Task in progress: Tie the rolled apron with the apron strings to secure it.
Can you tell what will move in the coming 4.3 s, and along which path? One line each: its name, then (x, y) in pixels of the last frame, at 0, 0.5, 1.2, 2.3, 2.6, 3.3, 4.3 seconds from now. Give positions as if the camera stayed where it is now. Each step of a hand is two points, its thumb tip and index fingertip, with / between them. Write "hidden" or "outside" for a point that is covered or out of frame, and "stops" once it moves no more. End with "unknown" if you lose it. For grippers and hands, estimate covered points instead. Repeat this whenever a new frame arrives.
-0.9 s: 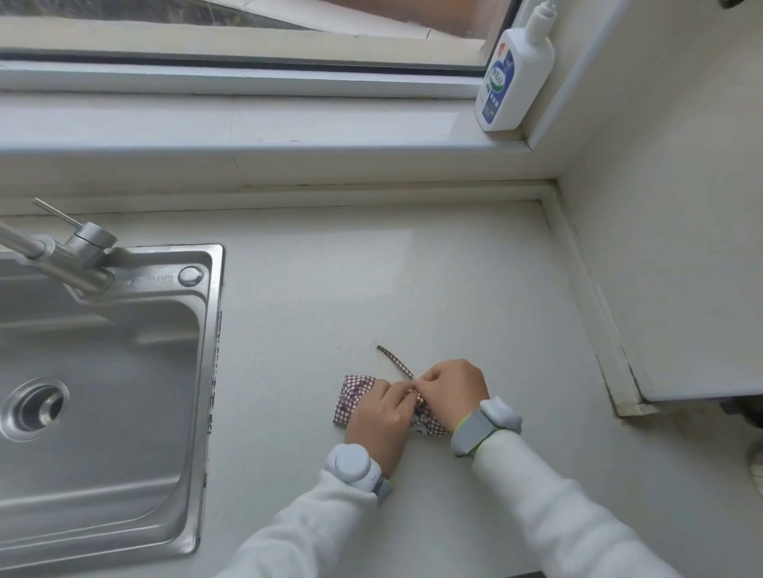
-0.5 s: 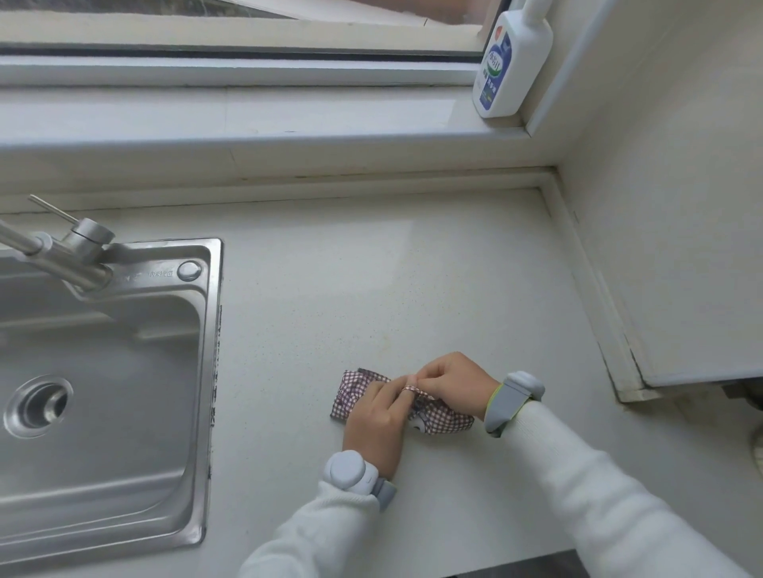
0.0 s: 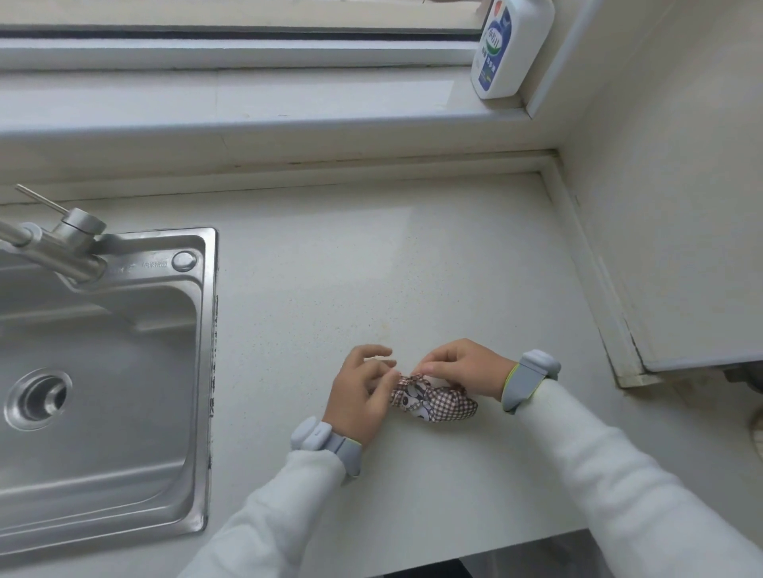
rolled brown checkered apron: (411, 394) (412, 386) (423, 406) (424, 409) (432, 426) (424, 423) (413, 451)
left hand: (396, 371)/(394, 386) (388, 374)/(387, 393) (426, 368)/(429, 364) (421, 377)/(425, 385) (434, 401)/(430, 408) (407, 391)/(412, 393) (401, 413)/(405, 432)
right hand: (420, 372)/(414, 379) (439, 349)/(424, 352) (424, 366)/(424, 373) (436, 391)/(431, 388) (425, 384)/(424, 385) (419, 389)/(426, 384) (430, 427)/(436, 434)

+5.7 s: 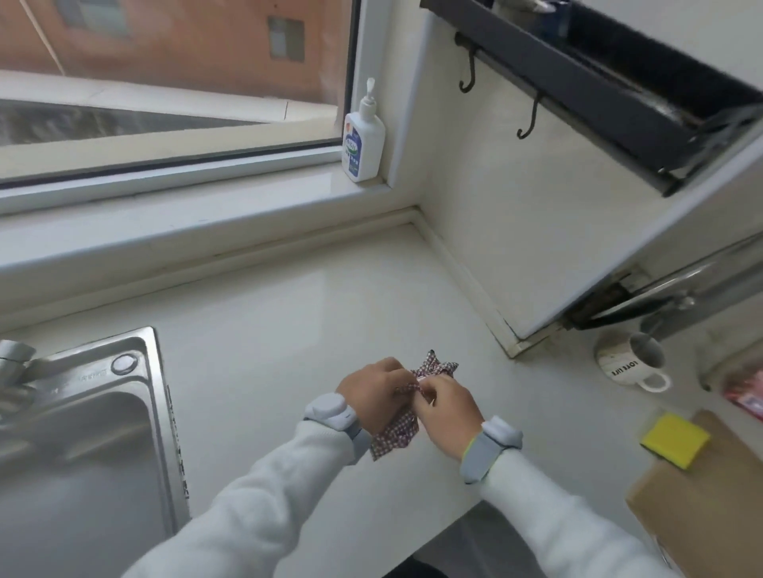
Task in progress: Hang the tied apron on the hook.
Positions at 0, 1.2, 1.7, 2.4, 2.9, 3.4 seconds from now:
rolled brown checkered apron: (410, 406) (491, 184) (500, 169) (498, 154) (514, 189) (517, 177)
left hand: (412, 389)/(419, 380) (493, 169)/(495, 167) (506, 135)/(500, 132) (512, 126)/(503, 131) (509, 151)/(505, 157) (486, 150)/(471, 129)
right hand: (415, 393)/(415, 403) (504, 160)/(504, 163) unknown

